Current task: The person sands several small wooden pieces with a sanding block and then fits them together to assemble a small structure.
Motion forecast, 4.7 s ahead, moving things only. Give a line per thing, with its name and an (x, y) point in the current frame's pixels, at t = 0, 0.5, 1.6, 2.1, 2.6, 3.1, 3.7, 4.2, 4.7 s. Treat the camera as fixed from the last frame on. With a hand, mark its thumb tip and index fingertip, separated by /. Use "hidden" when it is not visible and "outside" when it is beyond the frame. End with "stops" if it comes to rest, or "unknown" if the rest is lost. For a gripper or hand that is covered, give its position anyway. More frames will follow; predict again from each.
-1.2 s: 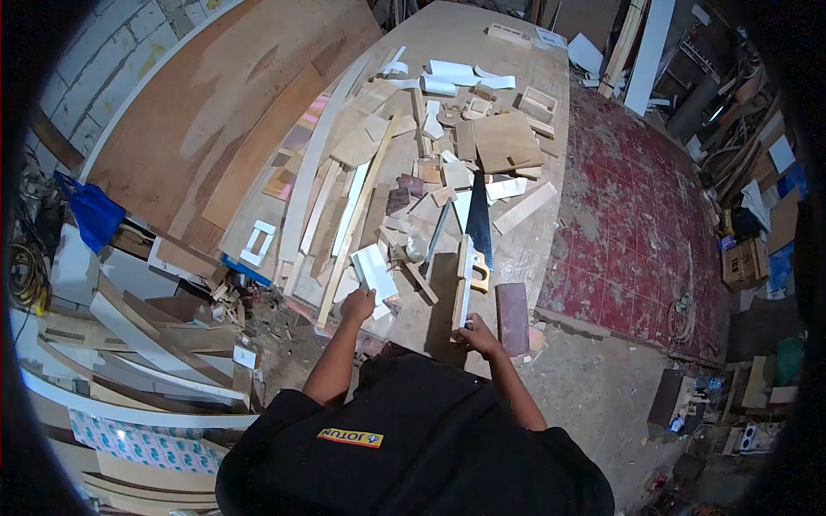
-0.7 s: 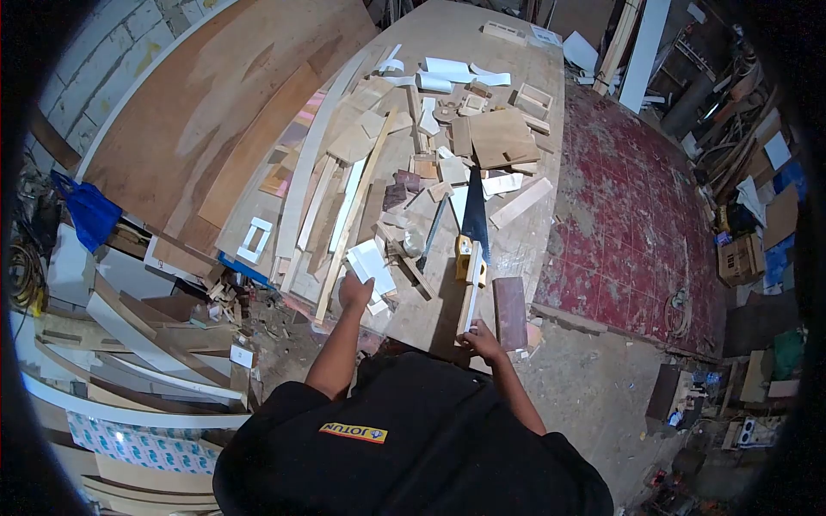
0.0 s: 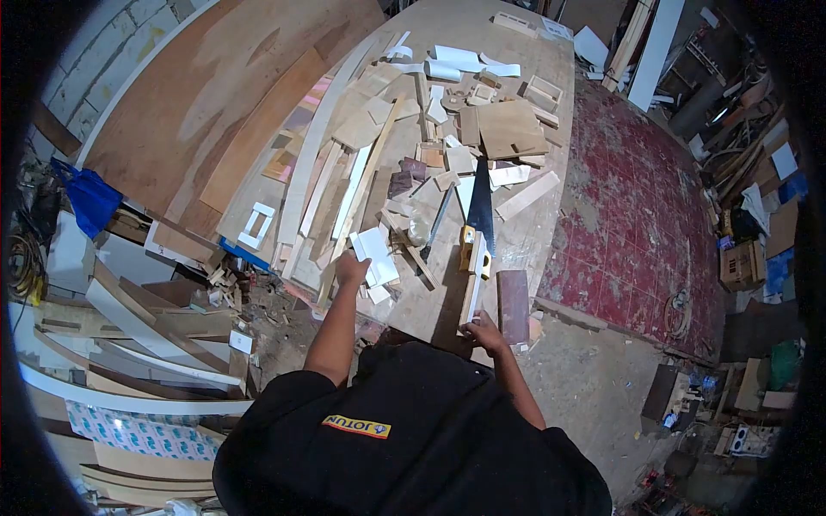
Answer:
long white slotted wooden plank: (472, 280) (472, 279) (471, 281) (473, 274) (427, 296) (403, 277) (418, 280) (480, 283) (564, 318)
hand saw with yellow handle: (480, 219) (480, 219) (480, 219) (480, 219) (480, 219) (479, 215) (487, 226) (579, 318) (572, 335)
small flat white rectangular piece: hidden (368, 244) (354, 237) (344, 224) (403, 310) (387, 317) (415, 321) (469, 319) (542, 343)
left hand: (368, 259)/(355, 257) (364, 249)/(342, 240) (359, 243)/(353, 237) (355, 230)/(341, 222) (410, 284)/(413, 284) (384, 303)/(387, 294) (408, 314)/(413, 294) (464, 305)/(467, 292) (548, 329)/(555, 318)
right hand: (463, 326)/(469, 315) (462, 324)/(468, 315) (462, 326)/(468, 316) (464, 327)/(473, 309) (476, 290)/(468, 271) (469, 264)/(477, 250) (486, 262)/(491, 257) (555, 335)/(561, 332) (549, 341)/(557, 336)

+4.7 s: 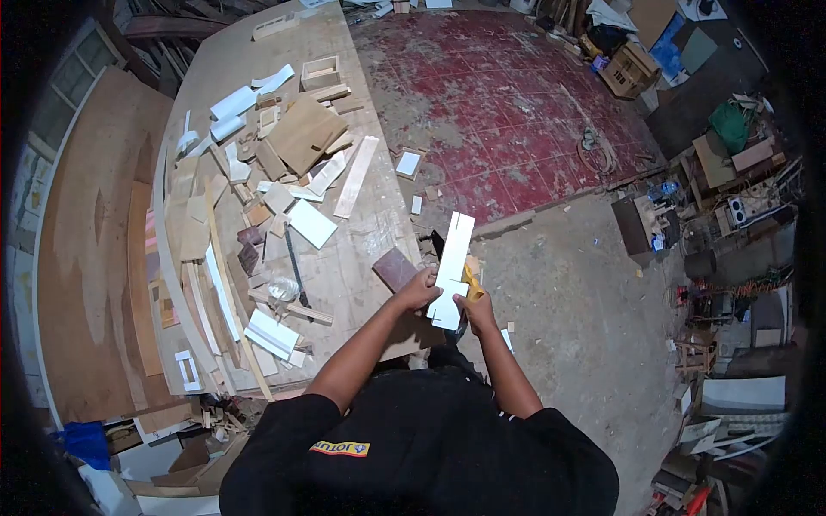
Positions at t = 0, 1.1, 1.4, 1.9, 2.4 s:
long white slotted wooden plank: (452, 267) (423, 257) (426, 266) (423, 263) (424, 257)
hand saw with yellow handle: (470, 277) (442, 252) (442, 273) (437, 270) (441, 263)
purple-brown sanding block: (396, 271) (396, 326) (419, 312) (413, 307) (419, 302)
small flat white rectangular piece: (448, 304) (427, 286) hidden hidden hidden
left hand: (441, 290)/(444, 274) (370, 341)/(370, 303) (394, 323)/(395, 286) (391, 314)/(397, 279) (394, 310)/(407, 276)
right hand: (454, 297)/(460, 285) (433, 280)/(439, 265) (431, 290)/(438, 282) (429, 294)/(438, 278) (432, 281)/(441, 274)

